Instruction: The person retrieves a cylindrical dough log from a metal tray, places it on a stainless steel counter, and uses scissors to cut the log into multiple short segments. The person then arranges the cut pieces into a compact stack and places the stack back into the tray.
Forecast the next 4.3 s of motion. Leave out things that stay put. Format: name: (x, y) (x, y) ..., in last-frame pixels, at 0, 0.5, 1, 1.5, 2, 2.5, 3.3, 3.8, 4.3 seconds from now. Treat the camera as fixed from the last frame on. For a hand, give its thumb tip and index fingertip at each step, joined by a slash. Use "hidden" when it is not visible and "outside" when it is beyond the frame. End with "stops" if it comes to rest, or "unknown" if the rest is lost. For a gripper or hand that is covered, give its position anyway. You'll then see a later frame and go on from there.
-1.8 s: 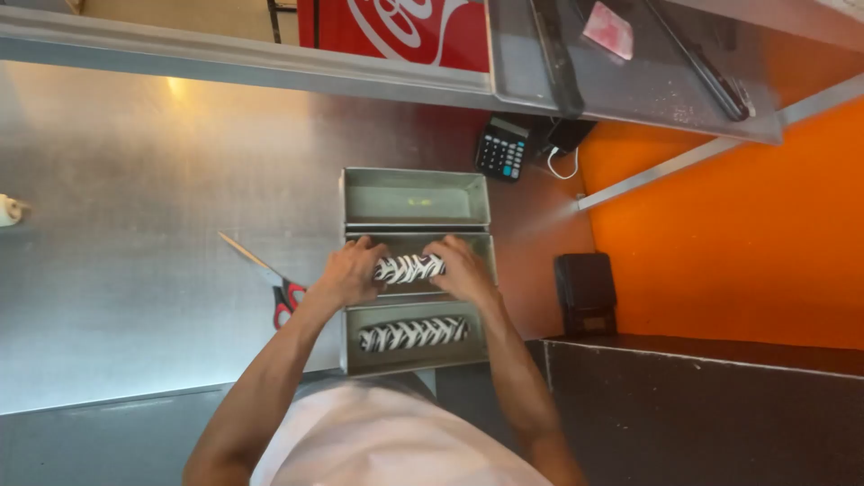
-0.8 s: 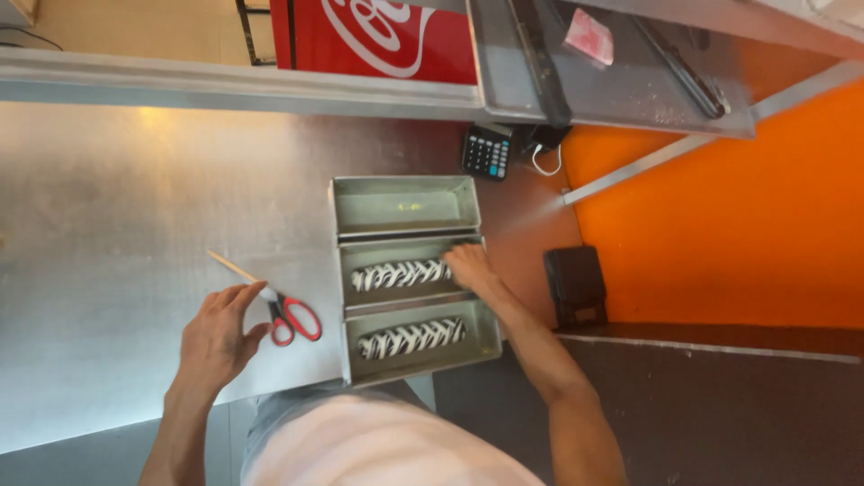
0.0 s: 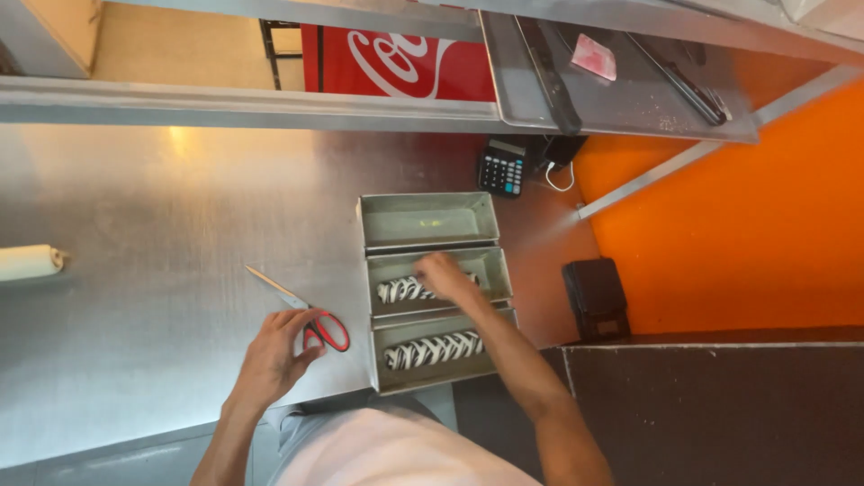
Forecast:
black-and-white braided dough loaf: (427, 286) (434, 287) (430, 291) (445, 289) (417, 289) (400, 288) (436, 281) (417, 282) (429, 287)
left hand: (322, 350)/(323, 315) (385, 326)/(373, 299) (395, 288)/(393, 286) (397, 293)/(396, 290) (243, 320)/(255, 287) (141, 345)/(156, 313) (442, 280)/(443, 282) (389, 298)/(396, 275) (398, 295)/(398, 292)
right hand: (422, 276)/(418, 279) (404, 294)/(402, 293) (520, 296)/(516, 283) (497, 290)/(493, 270) (388, 288)/(385, 282) (396, 288)/(386, 291) (521, 311)/(522, 301) (448, 284)/(447, 270) (429, 291)/(424, 275)

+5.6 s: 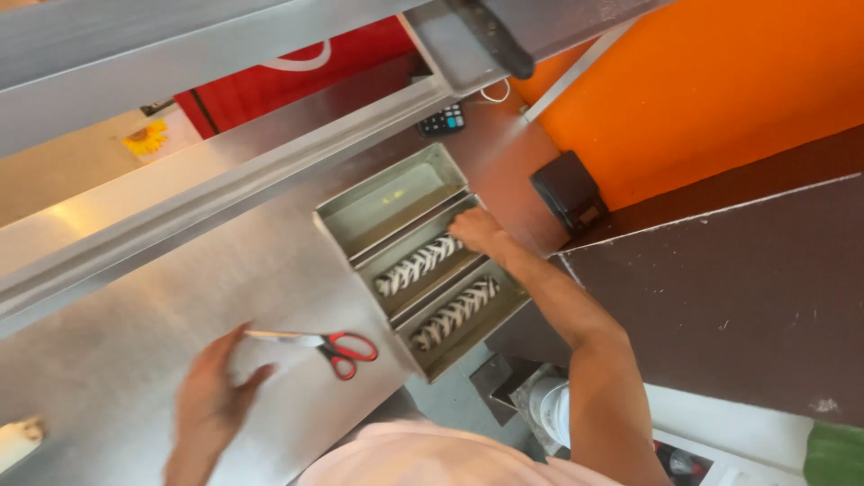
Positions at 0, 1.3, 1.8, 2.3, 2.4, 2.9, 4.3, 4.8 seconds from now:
rolled dough log with dark swirl filling: (16, 440) (16, 440) (16, 440) (16, 440) (16, 440) (221, 442) (226, 449) (196, 482)
right hand: (463, 233)/(461, 235) (428, 288)/(412, 274) (434, 277)/(418, 263) (434, 277)/(431, 262) (422, 283)/(415, 262) outside (240, 482)/(214, 457) (249, 483)/(226, 453)

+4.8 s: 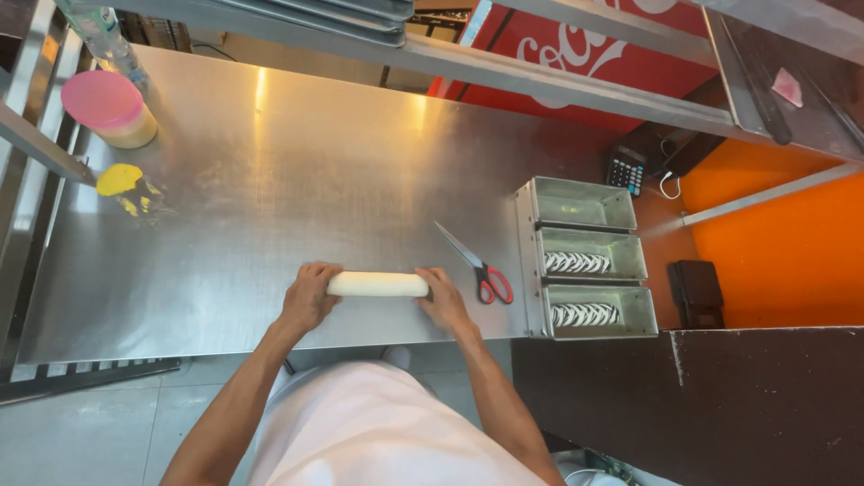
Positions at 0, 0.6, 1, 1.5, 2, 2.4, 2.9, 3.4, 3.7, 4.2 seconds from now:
rolled dough log with dark swirl filling: (378, 283) (375, 286) (384, 285) (396, 287) (364, 289) (349, 286) (344, 290) (361, 291) stops
red-handled scissors: (481, 267) (481, 267) (481, 267) (478, 261) (404, 280) (385, 280) (379, 270) (396, 275) (387, 277) (405, 263)
left hand: (338, 304)/(342, 272) (355, 302)/(362, 273) (379, 308)/(388, 271) (361, 293)/(351, 262) (314, 298)/(312, 263) (308, 287)/(309, 259) (322, 274)/(318, 257) (318, 288)/(319, 287) (316, 289)/(314, 276) (320, 282)/(318, 259)
right hand: (418, 302)/(417, 272) (392, 301)/(384, 276) (443, 303)/(440, 265) (496, 283)/(496, 271) (412, 319)/(411, 278) (388, 317)/(385, 281) (383, 294)/(378, 274) (408, 308)/(399, 274) (396, 310)/(389, 275) (410, 294)/(403, 267)

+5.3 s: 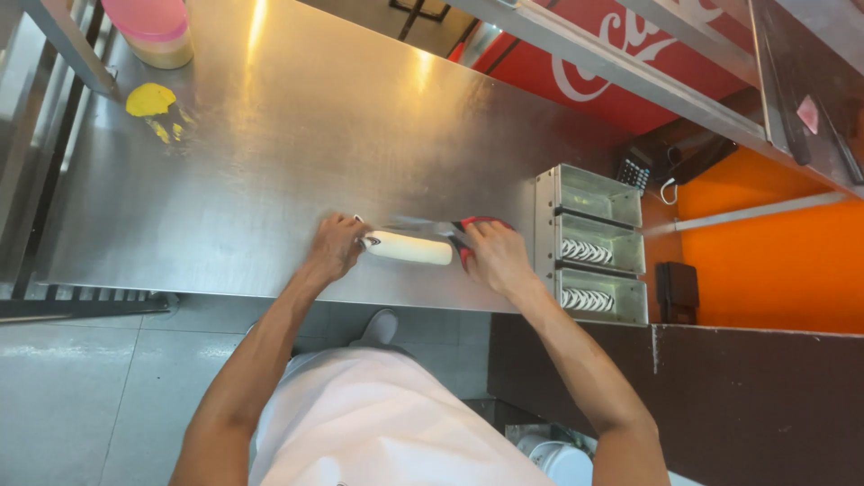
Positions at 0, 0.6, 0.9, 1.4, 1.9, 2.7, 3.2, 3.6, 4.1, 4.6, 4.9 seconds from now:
rolled dough log with dark swirl filling: (404, 247) (409, 244) (414, 246) (430, 246) (402, 249) (403, 249) (413, 247) (389, 242) (401, 246) (404, 247) (417, 246)
red-handled scissors: (450, 231) (447, 248) (456, 249) (467, 249) (437, 252) (452, 228) (447, 248) (436, 246) (432, 240) (464, 243) (460, 252)
left hand: (359, 247)/(368, 235) (352, 249)/(350, 241) (367, 255)/(359, 242) (370, 255)/(366, 249) (353, 269)/(354, 261) (359, 231)/(365, 208) (359, 265)/(372, 227) (366, 258)/(378, 221) (372, 254)/(388, 218) (366, 257)/(375, 250) (373, 263)/(371, 263)
right hand: (467, 258)/(466, 230) (466, 281)/(467, 244) (476, 282)/(479, 246) (484, 281)/(486, 246) (454, 284)/(453, 250) (473, 258)/(473, 226) (464, 283)/(463, 246) (452, 279)/(453, 244) (453, 265)/(450, 237) (482, 277)/(486, 241) (473, 286)/(474, 249)

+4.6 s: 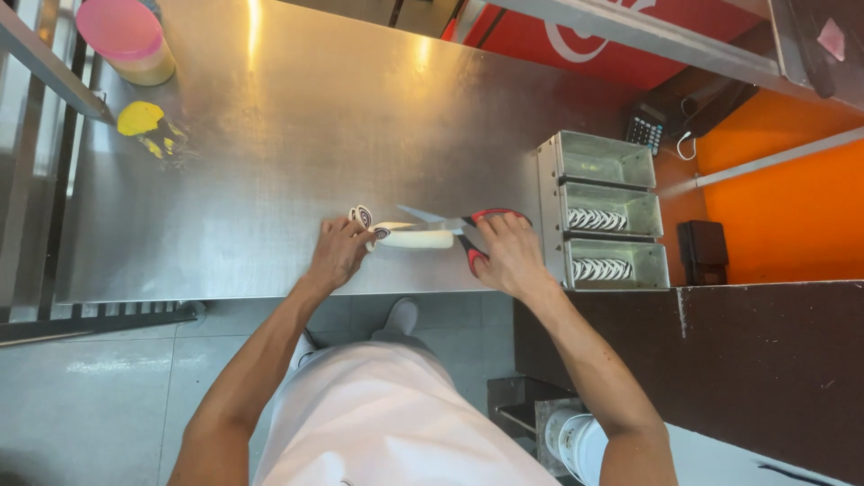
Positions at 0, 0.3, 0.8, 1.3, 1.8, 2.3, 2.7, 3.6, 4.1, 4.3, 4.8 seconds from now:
red-handled scissors: (455, 225) (453, 236) (434, 230) (459, 223) (445, 232) (466, 213) (463, 239) (466, 213) (465, 238) (460, 236) (476, 221)
left hand: (364, 250)/(371, 242) (371, 255)/(369, 255) (377, 256)/(376, 229) (369, 225)/(372, 203) (368, 257)/(377, 210) (379, 244)/(389, 217) (382, 258)/(380, 252) (385, 231)/(386, 204) (381, 253)/(390, 221) (382, 252)/(391, 207) (388, 248)/(397, 234)
right hand: (477, 259)/(478, 222) (470, 268)/(468, 231) (454, 249)/(450, 223) (479, 255)/(480, 218) (464, 265)/(460, 229) (489, 240)/(485, 211) (481, 270)/(480, 234) (488, 234)/(484, 208) (483, 270)/(482, 234) (477, 266)/(474, 233) (494, 247)/(494, 217)

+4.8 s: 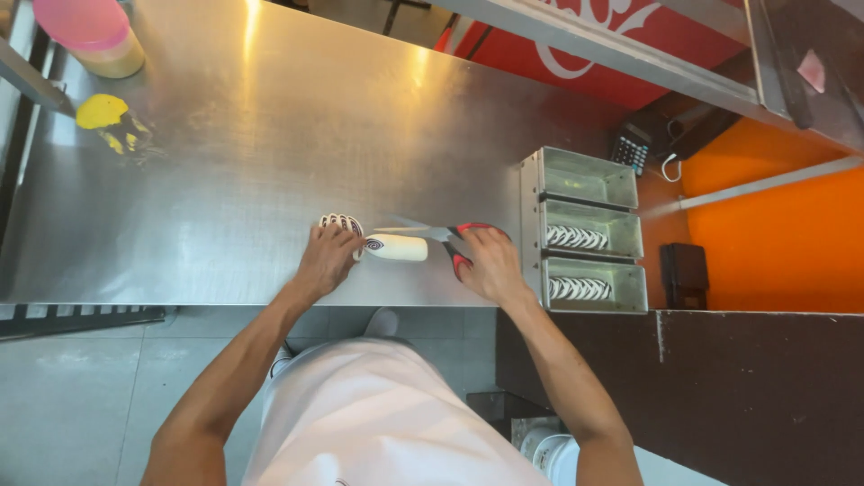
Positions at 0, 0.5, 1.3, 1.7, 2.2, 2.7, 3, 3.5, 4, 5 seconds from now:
red-handled scissors: (443, 235) (435, 256) (461, 240) (445, 249) (462, 245) (452, 248) (433, 249) (447, 231) (471, 243) (469, 245)
left hand: (353, 259)/(363, 244) (347, 270)/(348, 268) (358, 238)/(363, 219) (352, 246)/(362, 222) (352, 265)/(366, 225) (373, 271)/(384, 226) (374, 261)/(386, 228) (369, 249)/(378, 223) (373, 252)/(385, 219) (368, 276)/(371, 268)
right hand: (460, 263)/(461, 232) (451, 289)/(451, 253) (478, 273)/(481, 236) (462, 286)/(467, 248) (477, 279)/(483, 242) (470, 280)/(468, 244) (452, 280)/(450, 244) (470, 245)/(463, 227) (409, 267)/(407, 239) (479, 270)/(482, 257)

